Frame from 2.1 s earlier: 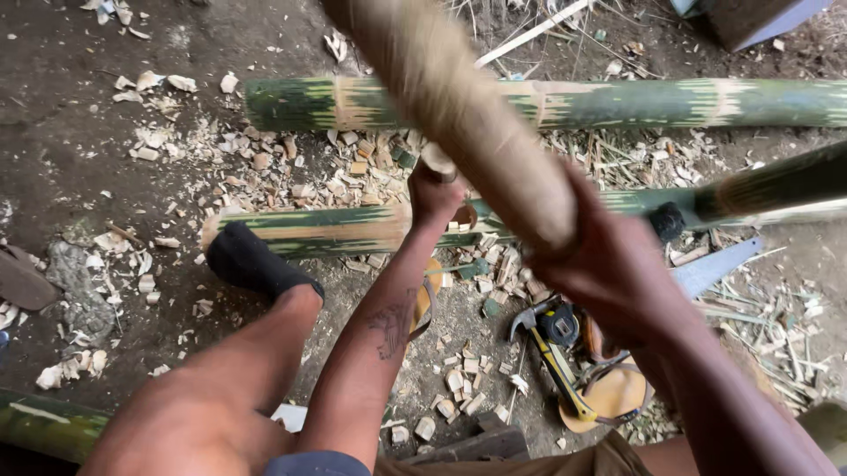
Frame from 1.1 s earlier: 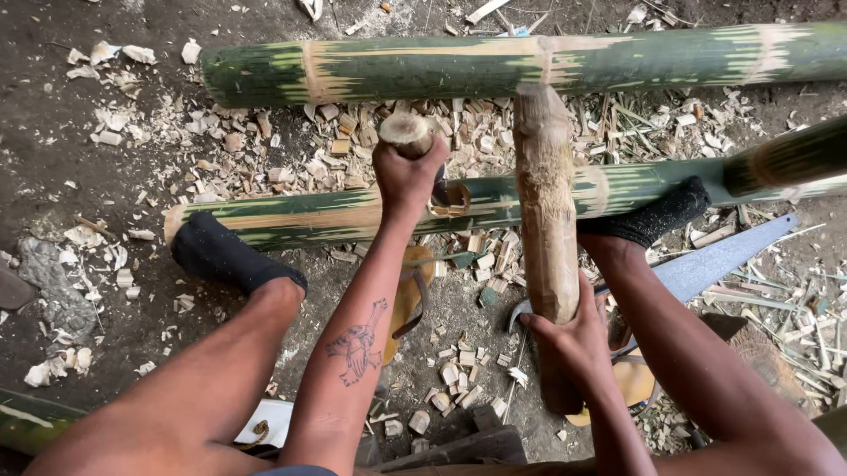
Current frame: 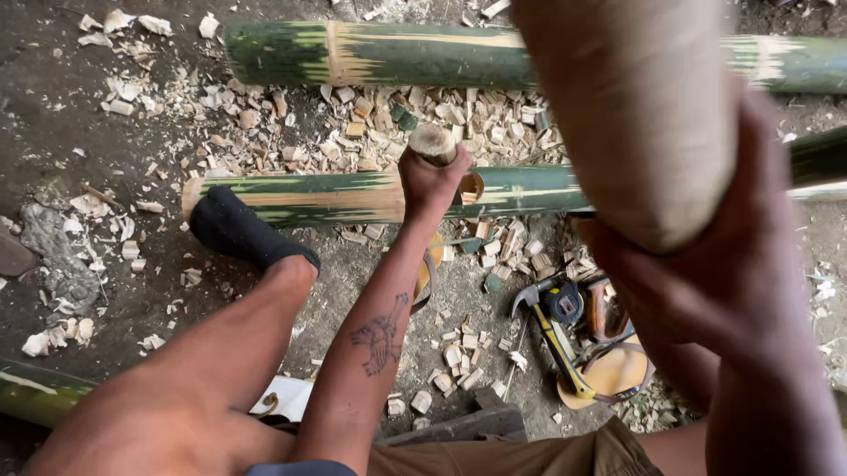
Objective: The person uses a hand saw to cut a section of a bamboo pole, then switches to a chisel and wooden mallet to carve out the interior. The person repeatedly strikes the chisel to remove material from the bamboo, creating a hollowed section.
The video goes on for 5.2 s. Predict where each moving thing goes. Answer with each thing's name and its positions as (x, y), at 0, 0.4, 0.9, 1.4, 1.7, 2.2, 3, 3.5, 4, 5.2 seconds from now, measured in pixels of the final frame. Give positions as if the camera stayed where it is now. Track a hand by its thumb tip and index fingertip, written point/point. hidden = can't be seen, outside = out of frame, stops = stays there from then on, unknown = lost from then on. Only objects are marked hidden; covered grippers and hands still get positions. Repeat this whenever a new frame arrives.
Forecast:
wooden club mallet: (633, 106) (498, 134) (540, 236) (523, 232) (524, 226) (524, 223) (523, 222) (552, 59) (636, 60) (603, 143)
wooden-handled chisel: (434, 155) (444, 150) (405, 142) (391, 119) (394, 119) (395, 122) (406, 138) (423, 119) (425, 125) (428, 113)
left hand: (465, 149)/(457, 144) (469, 161)/(459, 144) (409, 120)/(383, 112) (396, 88)/(394, 90) (399, 94)/(396, 95) (400, 100)/(400, 98) (425, 111)/(423, 110) (442, 116)/(444, 114) (447, 112)/(447, 107) (451, 93)/(441, 80)
right hand: (563, 234)/(658, 70) (550, 288)/(587, 191) (525, 304)/(571, 257) (514, 304)/(555, 253) (515, 304)/(557, 254) (516, 305)/(558, 252) (510, 298)/(556, 245) (566, 233)/(637, 121) (570, 194)/(716, 13) (575, 266)/(647, 183)

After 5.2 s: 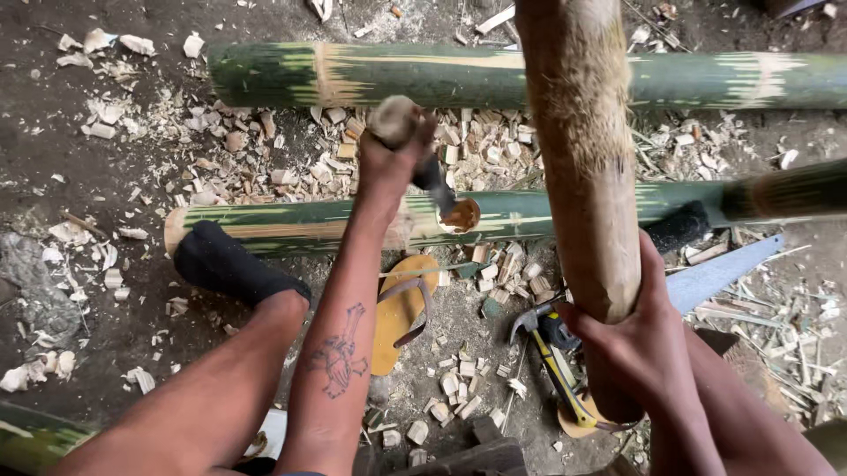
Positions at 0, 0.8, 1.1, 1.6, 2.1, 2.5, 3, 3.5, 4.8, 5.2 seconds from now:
wooden club mallet: (586, 185) (596, 177) (468, 134) (486, 203) (517, 258) (505, 263) (504, 261) (546, 212) (697, 146) (537, 182)
wooden-handled chisel: (413, 152) (411, 175) (422, 174) (447, 217) (384, 168) (373, 183) (391, 169) (403, 162) (435, 158) (410, 157)
left hand: (435, 133)/(425, 119) (435, 155)/(422, 145) (456, 153)/(440, 143) (476, 171)/(469, 169) (400, 144)/(393, 138) (374, 161)/(370, 157) (398, 147)/(397, 144) (418, 146)/(420, 145) (456, 157)/(451, 149) (439, 158)/(425, 148)
right hand: (562, 310)/(632, 225) (563, 313)/(652, 206) (535, 293)/(570, 180) (533, 307)/(567, 215) (507, 344)/(556, 285) (504, 345)/(544, 287) (505, 343)/(547, 286) (541, 341)/(595, 258) (588, 295)/(687, 168) (540, 323)/(597, 245)

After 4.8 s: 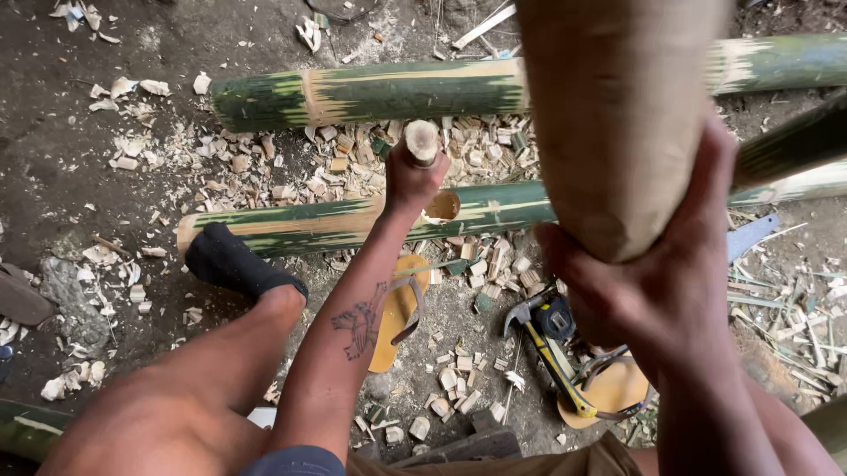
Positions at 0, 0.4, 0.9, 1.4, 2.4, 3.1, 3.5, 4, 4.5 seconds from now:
wooden club mallet: (619, 112) (510, 167) (585, 196) (664, 177) (667, 172) (604, 165) (585, 155) (665, 184) (701, 213)
wooden-handled chisel: (422, 155) (399, 156) (463, 159) (551, 184) (526, 160) (513, 177) (503, 162) (548, 201) (535, 192)
left hand: (441, 152)/(436, 145) (426, 154)/(414, 146) (500, 150)/(480, 131) (584, 165)/(577, 158) (561, 148)/(544, 129) (543, 146)/(524, 140) (547, 147)/(523, 129) (593, 192)/(581, 176) (576, 188)/(557, 171)
right hand: (540, 254)/(617, 134) (520, 299)/(569, 222) (551, 308)/(608, 258) (598, 294)/(655, 251) (603, 298)/(675, 237) (585, 277)/(658, 193) (578, 280)/(643, 209) (605, 330)/(682, 267) (638, 339)/(737, 282)

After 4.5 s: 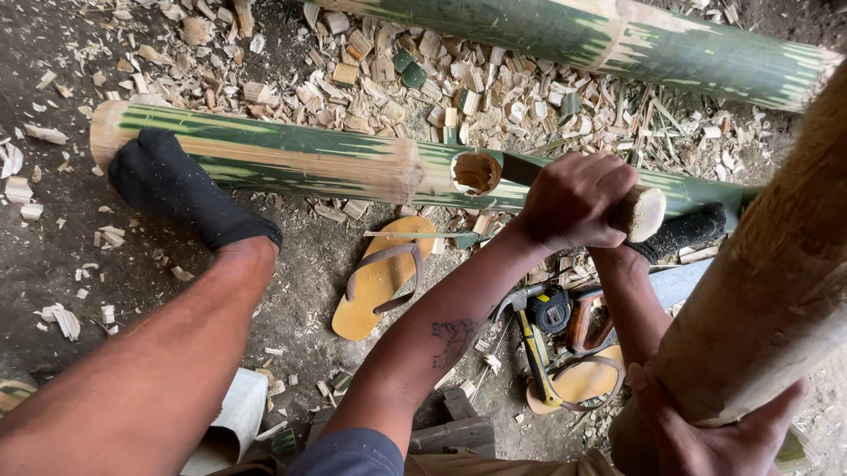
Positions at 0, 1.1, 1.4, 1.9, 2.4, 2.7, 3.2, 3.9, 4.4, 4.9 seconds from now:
wooden club mallet: (768, 278) (778, 237) (807, 352) (795, 385) (831, 280) (679, 167) (558, 200) (564, 211) (557, 221) (552, 223)
wooden-handled chisel: (585, 194) (581, 151) (578, 145) (568, 135) (564, 128) (546, 143) (540, 160) (459, 60) (425, 89) (414, 91)
left hand: (636, 205)/(626, 178) (631, 142)/(610, 127) (630, 136)/(605, 119) (617, 115)/(591, 108) (612, 117)/(592, 98) (590, 131)/(577, 132) (576, 160)/(562, 147) (492, 51)/(458, 2) (450, 55)/(444, 47) (436, 55)/(426, 49)
right hand: (647, 390)/(774, 361) (632, 353)/(757, 302) (611, 301)/(702, 223) (623, 299)/(714, 212) (614, 282)/(691, 193) (623, 283)/(703, 220) (532, 274)/(584, 233) (524, 284)/(579, 250) (528, 289)/(583, 249) (519, 302)/(575, 260)

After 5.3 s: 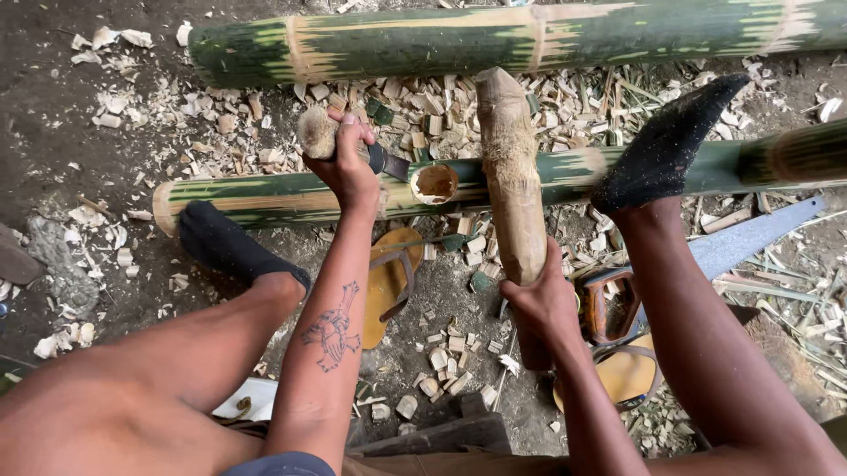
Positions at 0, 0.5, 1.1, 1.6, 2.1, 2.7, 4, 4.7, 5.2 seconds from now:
wooden club mallet: (516, 205) (539, 160) (541, 153) (464, 120) (501, 127) (506, 129) (429, 118) (533, 155) (522, 133)
wooden-handled chisel: (349, 148) (346, 149) (364, 132) (391, 140) (371, 135) (378, 137) (399, 150) (445, 169) (369, 126)
left hand: (346, 118)/(343, 114) (350, 124)/(348, 121) (380, 122)/(378, 117) (415, 125)/(414, 115) (384, 121)/(386, 112) (397, 123)/(403, 128) (439, 127)/(427, 129) (462, 166)/(454, 156) (376, 97)/(374, 101)
right hand: (508, 288)/(553, 234) (523, 274)/(583, 197) (532, 272)/(596, 172) (532, 252)/(555, 116) (531, 243)/(594, 100) (542, 252)/(605, 119) (498, 240)/(513, 135) (533, 272)/(579, 198) (521, 244)/(573, 159)

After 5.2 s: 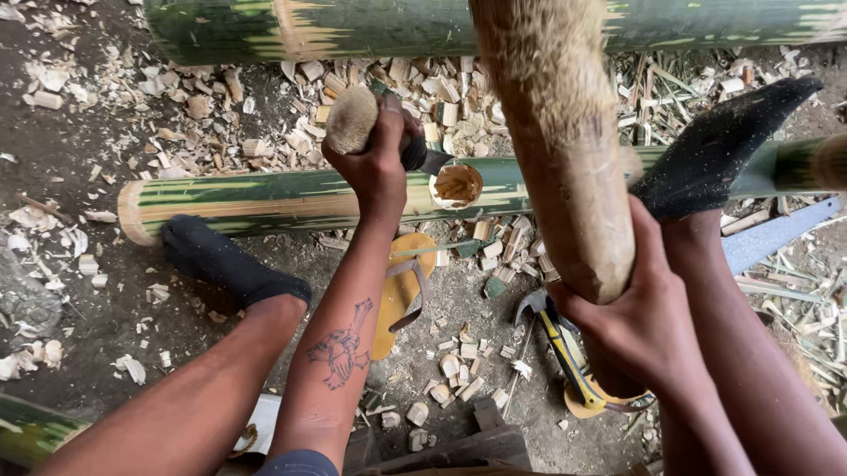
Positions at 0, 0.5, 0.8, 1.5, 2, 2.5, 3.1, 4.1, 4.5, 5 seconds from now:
wooden club mallet: (566, 159) (599, 154) (601, 157) (522, 141) (510, 121) (608, 146) (591, 174) (562, 175) (544, 176) (526, 164)
wooden-handled chisel: (380, 138) (384, 142) (390, 141) (420, 146) (427, 141) (365, 148) (435, 141) (402, 125) (405, 126) (419, 139)
left hand: (390, 103)/(387, 106) (395, 119)/(391, 123) (411, 116)/(404, 116) (457, 134)/(447, 127) (462, 129)/(453, 130) (389, 137)/(391, 139) (463, 123)/(456, 120) (428, 113)/(409, 98) (432, 114)/(409, 99) (454, 115)/(441, 114)
right hand: (559, 288)/(624, 194) (569, 284)/(649, 177) (570, 291)/(656, 174) (544, 288)/(614, 106) (522, 249)/(563, 108) (567, 292)/(670, 157) (564, 298)/(662, 167) (563, 306)/(647, 184) (559, 306)/(637, 185) (554, 281)/(616, 135)

